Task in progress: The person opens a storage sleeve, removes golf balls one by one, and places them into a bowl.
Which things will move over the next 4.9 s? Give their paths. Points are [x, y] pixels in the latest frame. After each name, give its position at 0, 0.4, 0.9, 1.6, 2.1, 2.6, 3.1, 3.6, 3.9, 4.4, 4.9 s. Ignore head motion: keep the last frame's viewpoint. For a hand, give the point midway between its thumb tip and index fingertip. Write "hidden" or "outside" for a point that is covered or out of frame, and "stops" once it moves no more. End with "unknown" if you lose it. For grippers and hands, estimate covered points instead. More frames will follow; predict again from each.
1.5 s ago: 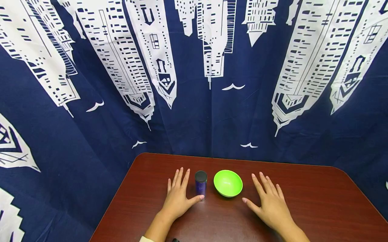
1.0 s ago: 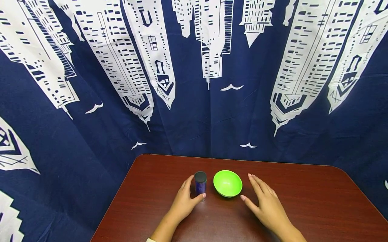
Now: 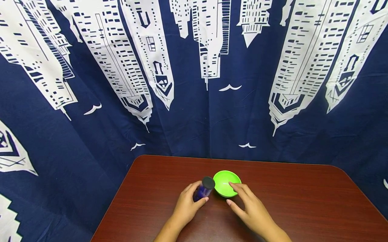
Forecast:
clear plastic storage sleeve: [204, 190] [207, 195] [212, 199] [214, 203] [214, 203] [213, 202] [214, 202] [213, 202] [213, 202] [207, 195] [199, 190]
black sleeve cap: [208, 182] [216, 190] [223, 197] [225, 203] [226, 203] [225, 202] [226, 202] [226, 201] [227, 200] [241, 191] [250, 190]
blue golf ball: [206, 188] [212, 192] [217, 198] [219, 202] [219, 203] [219, 202] [219, 202] [219, 201] [219, 201] [213, 192] [204, 184]
blue golf ball: [202, 192] [206, 196] [210, 199] [211, 202] [211, 203] [211, 202] [211, 203] [211, 202] [211, 202] [205, 197] [198, 191]
blue golf ball: [199, 196] [200, 200] [203, 202] [205, 204] [205, 205] [204, 204] [204, 205] [204, 205] [204, 204] [198, 200] [193, 196]
left hand: [210, 190] [214, 194] [218, 199] [219, 202] [219, 203] [219, 202] [220, 203] [220, 202] [220, 201] [214, 194] [207, 187]
right hand: [232, 193] [228, 192] [226, 197] [226, 204] [228, 204] [227, 203] [228, 204] [228, 202] [229, 201] [242, 192] [252, 190]

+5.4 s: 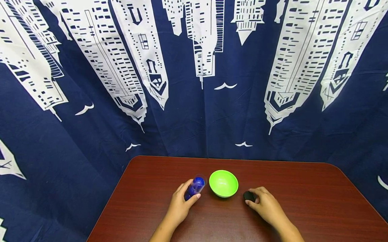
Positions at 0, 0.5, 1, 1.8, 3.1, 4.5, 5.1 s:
clear plastic storage sleeve: [195, 189] [195, 189] [195, 189] [196, 189] [205, 191] stops
blue golf ball: [198, 183] [199, 183] [199, 184] [201, 184] [213, 191] [219, 196] [219, 194]
blue golf ball: [193, 190] [193, 190] [194, 190] [195, 190] [204, 191] stops
blue golf ball: [188, 196] [188, 196] [188, 196] [190, 195] [195, 189] stops
left hand: [202, 186] [202, 187] [202, 187] [204, 186] [210, 191] stops
right hand: [252, 196] [251, 200] [251, 199] [245, 188] [225, 193] stops

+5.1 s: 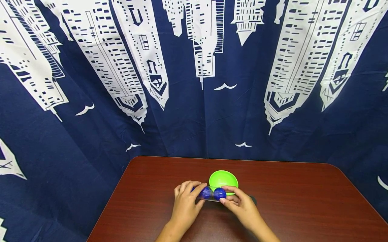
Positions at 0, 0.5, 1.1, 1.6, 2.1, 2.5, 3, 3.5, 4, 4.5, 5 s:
clear plastic storage sleeve: [204, 193] [204, 192] [200, 189] [199, 187] [199, 186] [199, 187] [199, 187] [199, 187] [200, 187] stops
blue golf ball: [219, 194] [221, 191] [224, 184] [221, 184] stops
blue golf ball: [206, 193] [200, 193] [197, 190] stops
left hand: [210, 192] [209, 192] [206, 189] stops
right hand: [225, 194] [227, 190] [229, 184] [224, 184] [223, 185] [223, 186] [223, 186] [224, 183] [231, 180] [228, 184] [225, 186]

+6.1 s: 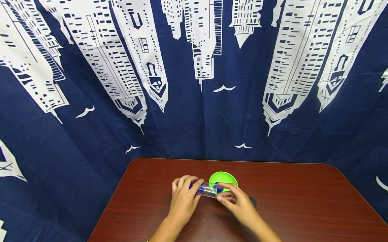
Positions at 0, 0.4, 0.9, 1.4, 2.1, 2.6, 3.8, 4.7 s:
blue golf ball: [201, 188] [203, 189] [207, 190] [211, 191] [216, 192] [218, 193] [219, 192] [228, 186]
blue golf ball: [192, 186] [192, 186] [193, 187] [193, 187] [195, 187] [206, 191] [193, 189] [189, 188]
right hand: [222, 191] [222, 191] [223, 191] [223, 192] [224, 193] [223, 192] [225, 192] [232, 186]

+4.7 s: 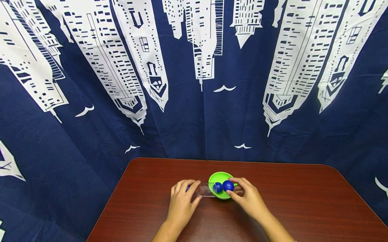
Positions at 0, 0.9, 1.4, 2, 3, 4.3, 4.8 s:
right hand: [232, 186] [230, 186] [231, 188] [230, 189] [228, 183] [224, 185] [222, 188]

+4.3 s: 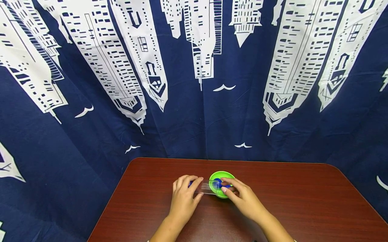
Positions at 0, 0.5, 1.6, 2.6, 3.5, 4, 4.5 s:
blue golf ball: [191, 184] [192, 185] [198, 185] [219, 191] [223, 182] [224, 183] [222, 184]

